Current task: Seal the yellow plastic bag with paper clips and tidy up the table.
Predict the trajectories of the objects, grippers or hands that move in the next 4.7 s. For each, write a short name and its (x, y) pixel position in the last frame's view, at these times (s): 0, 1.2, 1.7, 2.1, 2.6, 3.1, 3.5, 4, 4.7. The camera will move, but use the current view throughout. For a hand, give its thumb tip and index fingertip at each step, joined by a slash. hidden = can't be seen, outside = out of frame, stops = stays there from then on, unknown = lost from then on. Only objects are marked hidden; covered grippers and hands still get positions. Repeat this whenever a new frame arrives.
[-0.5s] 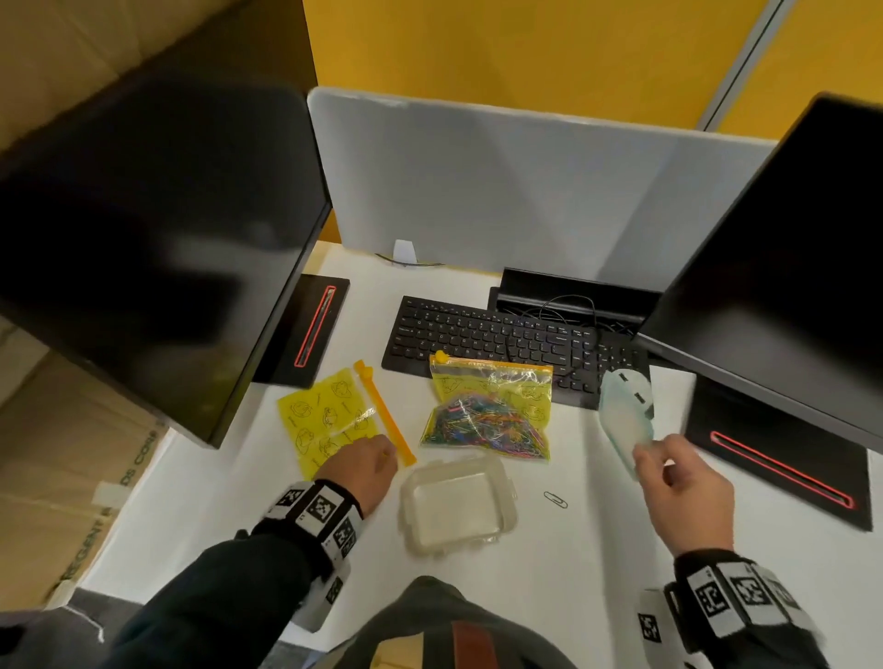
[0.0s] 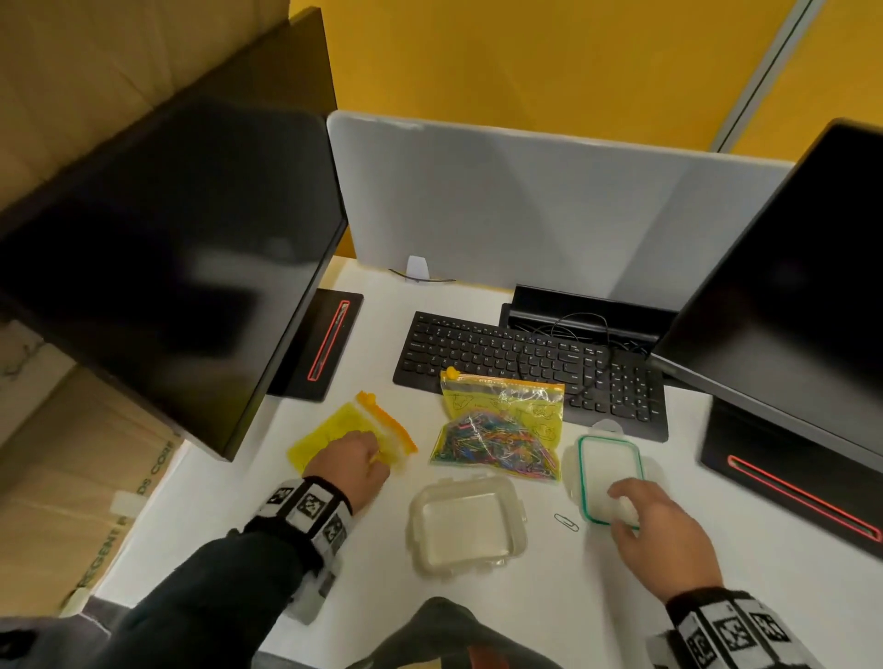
empty yellow zip bag: (352, 432) (462, 443) (465, 478) (458, 533) (474, 515) (480, 506) hidden hidden hidden
clear lid with green rim: (610, 477) (617, 471) (617, 471) (617, 471) (617, 471) (618, 474) (491, 484) (494, 496) (484, 497)
clear plastic container: (466, 526) (466, 526) (466, 526) (466, 526) (481, 511) (484, 506) (486, 523) (491, 522) (483, 516)
left hand: (378, 458)/(374, 459) (464, 430)/(467, 411) (420, 458)/(446, 467) (447, 525)/(450, 522) (452, 575)/(437, 579) (449, 538)/(462, 512) (447, 524)/(456, 500) (437, 487)/(428, 478) (442, 481)/(419, 468)
right hand: (619, 528)/(607, 500) (480, 461)/(476, 422) (506, 469)/(480, 475) (481, 531)/(483, 522) (577, 502)/(549, 467) (633, 491)/(637, 487) (535, 482)/(538, 475) (537, 483)/(546, 484) (523, 491)/(556, 497)

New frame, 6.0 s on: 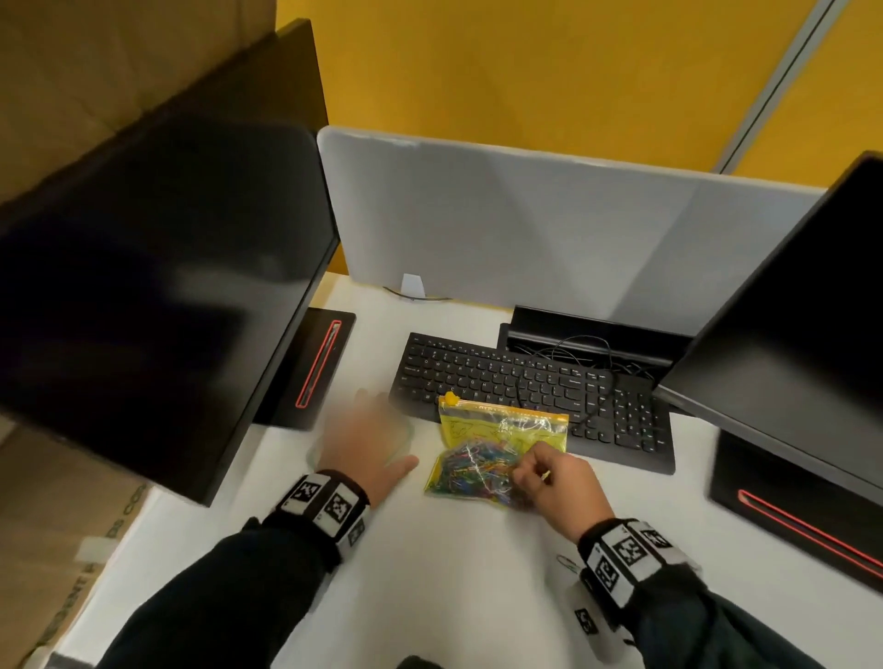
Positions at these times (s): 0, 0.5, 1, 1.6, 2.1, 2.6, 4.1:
clear lid with green rim: (375, 430) (353, 439) stops
clear plastic container: (375, 439) (353, 447) stops
yellow zip bag of colored paper clips: (494, 451) (491, 488) (463, 555) (473, 556) (468, 556) (466, 564) (468, 553)
single paper clip: (567, 564) hidden hidden (569, 566) (524, 513) (478, 460) hidden
left hand: (414, 459)/(382, 394) (432, 452)/(435, 437) (420, 468)/(433, 481) (423, 476)/(435, 464) (423, 480)/(432, 478) (422, 491)/(430, 494) (481, 485)/(470, 475)
right hand: (520, 472)/(527, 483) (484, 563)/(469, 508) (431, 457)/(430, 454) (580, 574)/(591, 573) (582, 565)/(566, 547) (501, 469)/(476, 462) (493, 487)/(479, 494)

